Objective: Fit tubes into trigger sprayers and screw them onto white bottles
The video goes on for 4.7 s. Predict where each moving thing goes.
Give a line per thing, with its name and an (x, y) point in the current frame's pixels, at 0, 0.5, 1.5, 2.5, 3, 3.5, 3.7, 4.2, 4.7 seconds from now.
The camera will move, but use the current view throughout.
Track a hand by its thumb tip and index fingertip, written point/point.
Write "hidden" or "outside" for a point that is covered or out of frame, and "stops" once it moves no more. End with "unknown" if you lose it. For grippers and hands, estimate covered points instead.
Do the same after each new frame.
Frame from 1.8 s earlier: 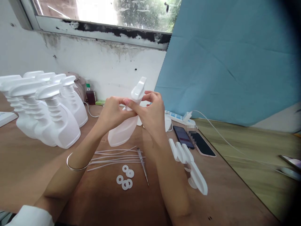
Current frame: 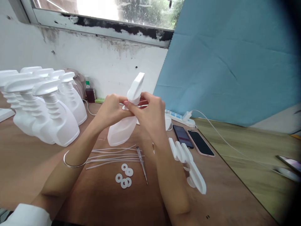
white plastic bottle: (121, 129) (133, 113) (134, 98) (96, 78) (114, 105) (118, 110) (117, 111) (117, 112) (117, 114)
white trigger sprayer head: (135, 89) (175, 73) (218, 79) hidden hidden hidden hidden hidden (201, 72)
thin translucent dip tube: hidden hidden hidden hidden hidden (207, 76) (208, 75) (204, 77) (143, 112)
left hand: (135, 111)/(132, 113) (124, 127)/(125, 117) (120, 92)/(123, 95) (88, 71)/(77, 64) (117, 107)/(111, 100) (121, 113)/(116, 106) (121, 114)/(115, 106) (121, 116)/(116, 105) (118, 91)/(119, 89)
right hand: (129, 102)/(132, 102) (156, 87)/(157, 88) (193, 80)/(193, 77) unknown

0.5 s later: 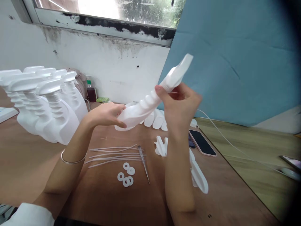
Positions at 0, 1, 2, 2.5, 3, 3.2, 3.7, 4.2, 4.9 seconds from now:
white plastic bottle: (136, 113) (137, 97) (99, 77) (116, 104) (119, 109) (119, 110) stops
white trigger sprayer head: (178, 72) (221, 78) hidden hidden hidden hidden hidden (205, 72) (148, 89)
thin translucent dip tube: hidden hidden hidden hidden (212, 75) (212, 74) (208, 76) (146, 111) (90, 109)
left hand: (126, 127)/(127, 116) (122, 92)/(125, 95) (90, 71)/(79, 64) (119, 107)/(112, 99) (123, 113)/(117, 106) (123, 113)/(117, 105) (123, 116)/(117, 105) (119, 90)/(121, 88) (134, 94)/(133, 97)
right hand: (159, 87)/(160, 88) (196, 79)/(196, 77) unknown

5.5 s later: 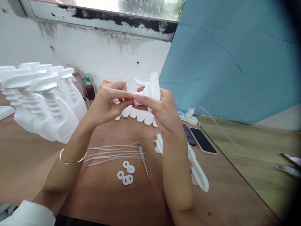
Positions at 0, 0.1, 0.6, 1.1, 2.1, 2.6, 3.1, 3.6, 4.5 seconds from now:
white trigger sprayer head: (150, 89) (149, 91) (156, 91) (170, 92) (178, 89) (136, 129) (127, 140) (129, 144) (130, 142)
thin translucent dip tube: hidden hidden hidden (93, 113) (117, 147) (99, 144) stops
white ring washer: hidden hidden hidden hidden hidden (136, 128) (124, 141) (126, 144) (128, 142)
clear-handled screwdriver: (143, 161) (143, 161) (143, 161) (143, 161) (143, 161) (143, 161) (143, 155) (146, 165) (131, 163)
left hand: (133, 101)/(137, 103) (134, 102)/(137, 104) (126, 104)/(140, 103) (133, 120)/(135, 121) (134, 133)/(136, 131) (143, 140)/(143, 118) (131, 144)/(132, 139) (131, 146)/(135, 141) (131, 146)/(133, 143)
right hand: (136, 96)/(137, 93) (136, 97)/(137, 94) (141, 98)/(140, 91) (155, 102)/(163, 100) (167, 92)/(174, 92) (140, 121)/(128, 129) (144, 157)/(147, 161) (136, 159)/(138, 157) (130, 152)/(127, 153)

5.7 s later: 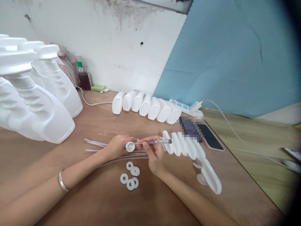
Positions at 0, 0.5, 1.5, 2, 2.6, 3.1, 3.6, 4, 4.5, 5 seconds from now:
white trigger sprayer head: (131, 146) (130, 147) (132, 140) (165, 151) (185, 185) (189, 175) (212, 184) (207, 183) stops
white ring washer: (130, 147) (129, 147) (129, 160) stops
clear-handled screwdriver: (153, 143) (150, 143) (151, 153) (178, 216) (203, 198) (195, 185) (209, 190) (151, 176) (150, 182) (148, 183)
white plastic bottle: (47, 114) (47, 114) (47, 114) (47, 114) (47, 114) (47, 114) (47, 114) (47, 114) (47, 117) (63, 129)
white trigger sprayer head: (16, 64) (16, 64) (16, 64) (16, 64) (16, 64) (16, 64) (16, 64) (16, 64) (17, 68) (49, 78)
left hand: (134, 147)/(137, 143) (131, 146)/(136, 142) (129, 142)/(136, 139) (160, 165)/(174, 151) (184, 213)/(179, 168) (182, 216)/(188, 181) outside/(192, 188) outside (50, 137)/(28, 135) (67, 151)/(56, 147)
right hand: (145, 144)/(148, 142) (143, 143)/(146, 143) (144, 156)/(146, 154) outside/(165, 223) (194, 207)/(199, 202) (196, 193)/(197, 195) (211, 206)/(214, 200) (158, 184)/(159, 185) (154, 186)/(154, 175) (152, 181)/(150, 171)

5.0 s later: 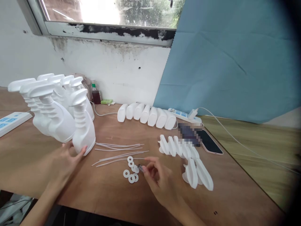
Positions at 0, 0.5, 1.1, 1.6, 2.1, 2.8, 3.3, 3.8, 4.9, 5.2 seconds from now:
clear-handled screwdriver: (144, 171) (151, 177) stops
white plastic bottle: (83, 132) (129, 176) (138, 197) (132, 185) (74, 135) (114, 112) stops
white trigger sprayer head: (78, 98) (190, 165) (215, 175) (196, 168) (210, 166) (192, 159) (184, 157) (160, 156) (154, 150) (157, 151)
thin translucent dip tube: hidden hidden hidden hidden (153, 171) (141, 182) (138, 165) (145, 161) (114, 142) (120, 143)
left hand: (85, 146)/(78, 144) (105, 191)/(110, 185) (106, 170)/(126, 184) (110, 194)/(112, 176) (66, 144)/(60, 142) (121, 115)/(110, 110) (122, 111)/(115, 105) (152, 165)/(151, 156) (128, 149)/(140, 145) (138, 142)/(140, 142)
right hand: (146, 168)/(145, 161) (182, 162)/(168, 156) (207, 168)/(196, 177) (187, 160)/(180, 164) (214, 165)/(197, 163) (197, 159)/(181, 159) (189, 158)/(173, 157) (163, 161)/(145, 154) (146, 155)/(148, 148) (150, 156)/(152, 149)

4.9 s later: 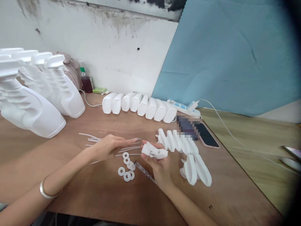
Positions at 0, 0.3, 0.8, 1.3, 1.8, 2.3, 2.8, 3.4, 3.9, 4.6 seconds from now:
clear-handled screwdriver: (146, 173) (146, 173) (146, 173) (146, 173) (146, 173) (146, 173) (141, 167) (158, 158) (147, 172) (155, 168)
white trigger sprayer head: (155, 151) (156, 152) (146, 154) (127, 168) (138, 160) (137, 151) (125, 146) (128, 152) (130, 153) (130, 154)
thin translucent dip tube: (106, 139) (113, 140) (120, 142) hidden hidden hidden hidden hidden hidden hidden
left hand: (122, 147)/(136, 142) (135, 139)/(137, 138) (119, 158)/(126, 137) (122, 152)/(126, 139) (119, 148)/(126, 140) (119, 160)/(127, 154) (121, 150)/(123, 144) (124, 157)/(129, 145) (123, 155)/(130, 147) (120, 150)/(129, 148)
right hand: (144, 154)/(146, 146) (148, 155)/(150, 147) (141, 160)/(143, 150) (124, 181)/(125, 166) (135, 167)/(140, 156) (138, 158)/(142, 154) (138, 175)/(144, 163) (159, 161)/(166, 158) (140, 169)/(145, 172) (147, 166)/(156, 166)

